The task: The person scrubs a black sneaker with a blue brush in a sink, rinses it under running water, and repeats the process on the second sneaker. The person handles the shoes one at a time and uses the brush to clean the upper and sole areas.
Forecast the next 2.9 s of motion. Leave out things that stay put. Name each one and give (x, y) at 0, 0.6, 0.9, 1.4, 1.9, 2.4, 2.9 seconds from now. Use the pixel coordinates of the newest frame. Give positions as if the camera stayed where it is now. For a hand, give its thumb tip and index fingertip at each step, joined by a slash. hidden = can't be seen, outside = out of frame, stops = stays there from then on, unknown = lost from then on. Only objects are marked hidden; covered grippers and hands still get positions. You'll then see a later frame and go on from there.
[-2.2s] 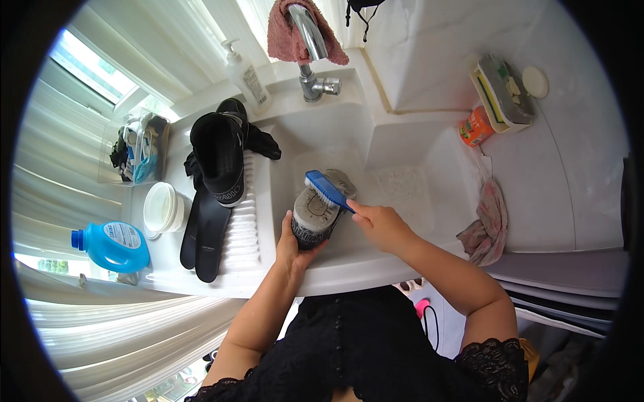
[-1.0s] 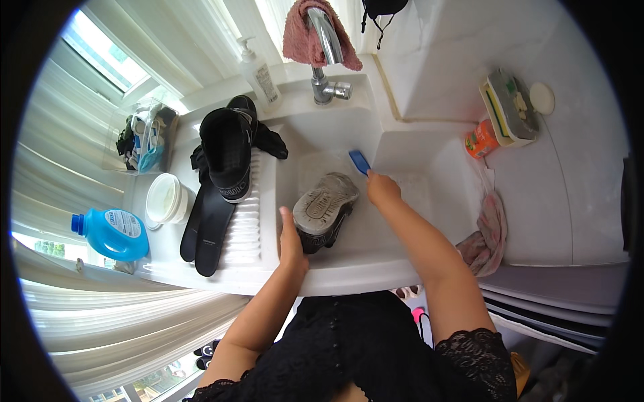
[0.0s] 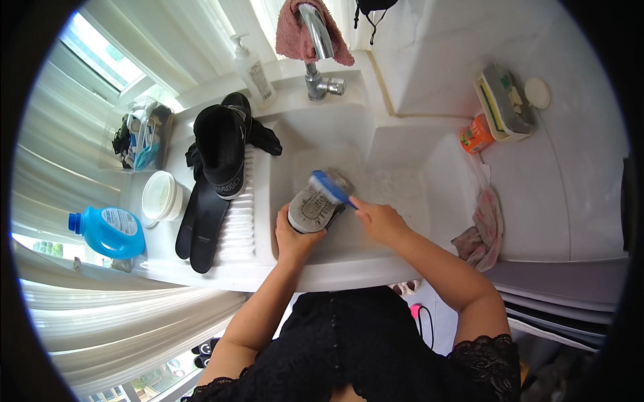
blue scrub brush: (332, 189) (316, 187) (336, 179) (323, 185) (323, 180) (323, 192) (347, 164)
right hand: (359, 214)/(353, 199) (345, 210)/(339, 198) (355, 197)/(349, 188) (349, 210)/(343, 197) (343, 204)/(340, 188) (355, 219)/(345, 202) (357, 182)/(355, 173)

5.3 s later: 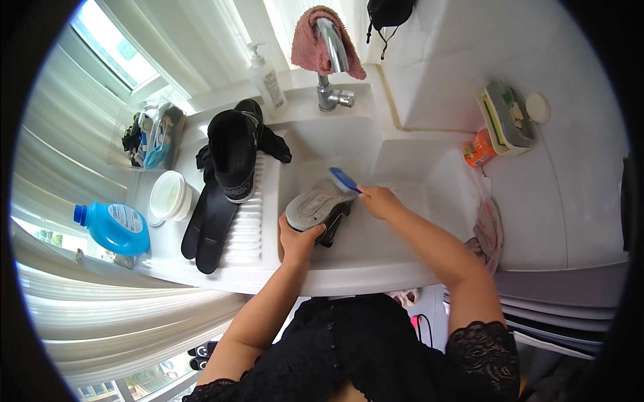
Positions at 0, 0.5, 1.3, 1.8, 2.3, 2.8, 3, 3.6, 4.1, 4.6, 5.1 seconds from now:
blue scrub brush: (345, 181) (319, 212) (355, 210) (305, 216) (330, 181) (341, 171) (349, 180) (312, 204) (372, 192) (358, 176) (337, 202)
left hand: (320, 227)/(294, 209) (320, 229)/(294, 210) (322, 229)/(296, 208) (324, 230)/(298, 210) (321, 230)/(294, 208) (320, 228)/(295, 209) (321, 227)/(295, 208) (321, 228)/(294, 208) (321, 221)/(296, 208) (294, 207)/(317, 214) (316, 213)/(310, 225)
right hand: (360, 199)/(356, 189) (360, 232)/(351, 217) (381, 239)/(371, 221) (347, 237)/(336, 220) (354, 195)/(349, 187) (360, 188)/(356, 179) (362, 196)/(360, 186) (349, 227)/(341, 213) (384, 206)/(381, 198) (378, 202)/(373, 189) (367, 223)/(361, 210)

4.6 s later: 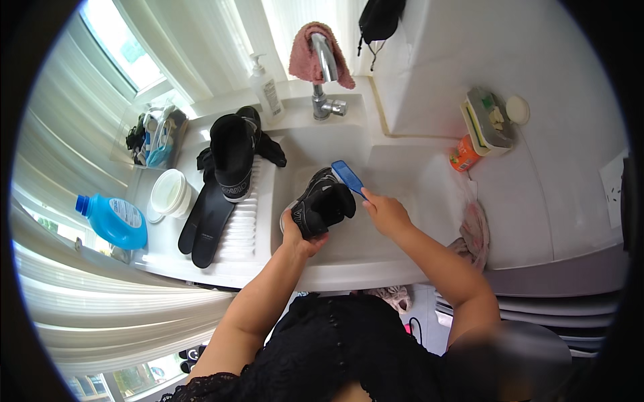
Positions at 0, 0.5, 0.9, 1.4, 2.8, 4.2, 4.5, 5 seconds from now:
blue scrub brush: (349, 179) (329, 204) (316, 208) (332, 206) (350, 183) (320, 210) (320, 214) (346, 197)
left hand: (288, 207)/(310, 216) (309, 214)/(304, 226) (308, 214)/(304, 226) (287, 207)/(307, 216) (304, 212)/(308, 218) (300, 212)/(309, 221) stops
right hand: (368, 204)/(364, 192) (357, 224)/(352, 213) (347, 229)/(340, 217) (354, 232)/(346, 218) (357, 213)/(354, 200) (353, 232)/(348, 218) (354, 235)/(344, 219) (364, 221)/(359, 209)

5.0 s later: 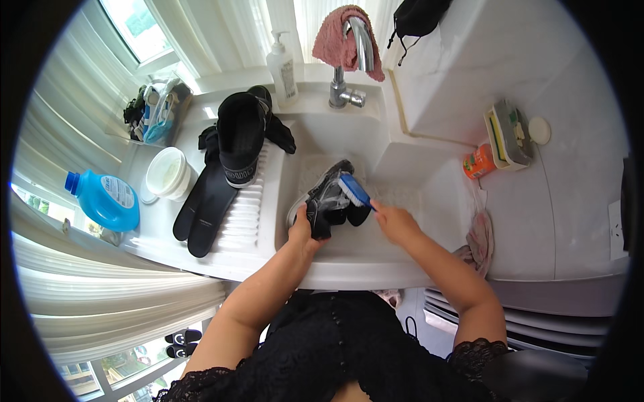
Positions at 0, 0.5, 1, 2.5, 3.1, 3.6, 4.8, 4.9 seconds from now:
black sneaker with grey sole: (328, 200) (328, 200) (348, 188) (326, 181) (330, 170) (323, 169) (316, 172) (318, 171)
blue scrub brush: (356, 192) (348, 204) (337, 200) (359, 202) (322, 187) (328, 190) (340, 196) (345, 194)
left hand: (300, 202)/(313, 208) (303, 204)/(315, 209) (316, 193)/(336, 219) (317, 188)/(334, 204) (311, 182)/(341, 191) (301, 188)/(332, 190) (304, 194)/(334, 196) (307, 194)/(335, 195)
right hand: (373, 219)/(368, 205) (370, 235)/(364, 218) (365, 236)/(358, 215) (374, 234)/(374, 213) (355, 236)/(341, 210) (352, 238)/(352, 218) (349, 239)/(354, 218) (354, 234)/(358, 215)

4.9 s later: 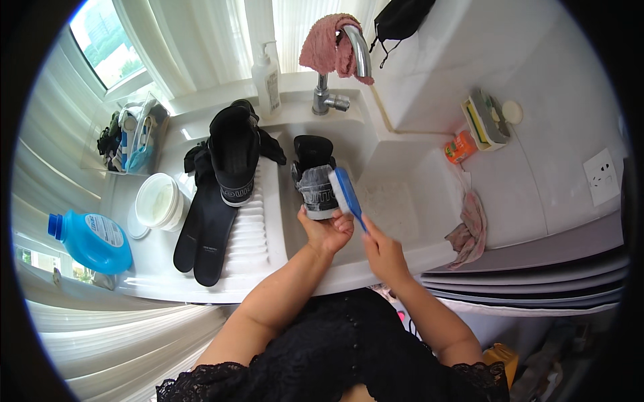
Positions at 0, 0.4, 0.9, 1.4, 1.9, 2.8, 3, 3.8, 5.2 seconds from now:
black sneaker with grey sole: (316, 178) (316, 184) (317, 189) (317, 194) (316, 193) (323, 185) (324, 186) (325, 192) (316, 186)
blue scrub brush: (348, 196) (342, 193) (339, 201) (345, 206) (346, 205) (347, 196) (349, 188) (360, 189) (355, 181)
left hand: (308, 202)/(337, 199) (301, 200)/(327, 199) (308, 202)/(332, 192) (310, 206)/(334, 201) (312, 205)/(334, 200) (321, 191)/(353, 187) (321, 193)/(350, 189) (317, 207)/(339, 201) (311, 195)/(335, 189)
right hand: (365, 233)/(363, 214) (360, 235)/(357, 213) (366, 237)/(360, 218) (365, 237)/(361, 219) (366, 237)/(363, 219) (366, 239)/(365, 217) (365, 236)/(365, 214) (372, 215)/(371, 200) (370, 224)/(370, 204)

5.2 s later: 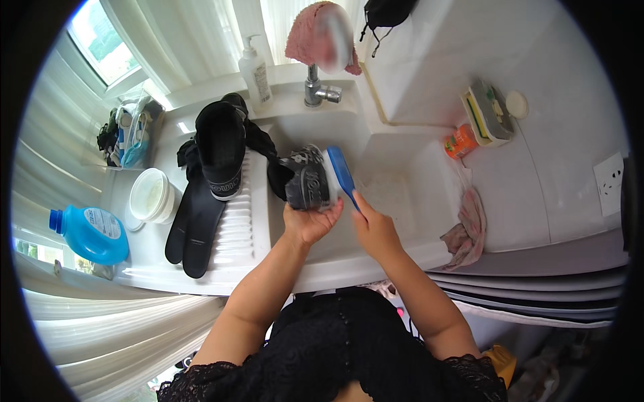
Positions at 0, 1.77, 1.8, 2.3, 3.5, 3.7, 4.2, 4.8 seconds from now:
black sneaker with grey sole: (305, 180) (310, 192) (314, 189) (321, 181) (321, 182) (326, 187) (317, 190) (311, 192)
blue scrub brush: (343, 176) (335, 169) (340, 155) (350, 143) (363, 164) (344, 128) (335, 158) (339, 193)
left hand: (299, 190)/(324, 183) (316, 203)/(313, 192) (318, 202)/(316, 192) (326, 203)/(324, 194) (334, 212)/(331, 200) (336, 212)/(333, 199) (330, 204)/(327, 196) (328, 210)/(322, 192)
right hand: (358, 221)/(358, 200) (357, 213)/(355, 188) (356, 200)/(356, 175) (369, 193)/(368, 168) (380, 204)/(375, 182) (367, 167)/(362, 147) (360, 206)/(358, 182) (359, 231)/(356, 210)

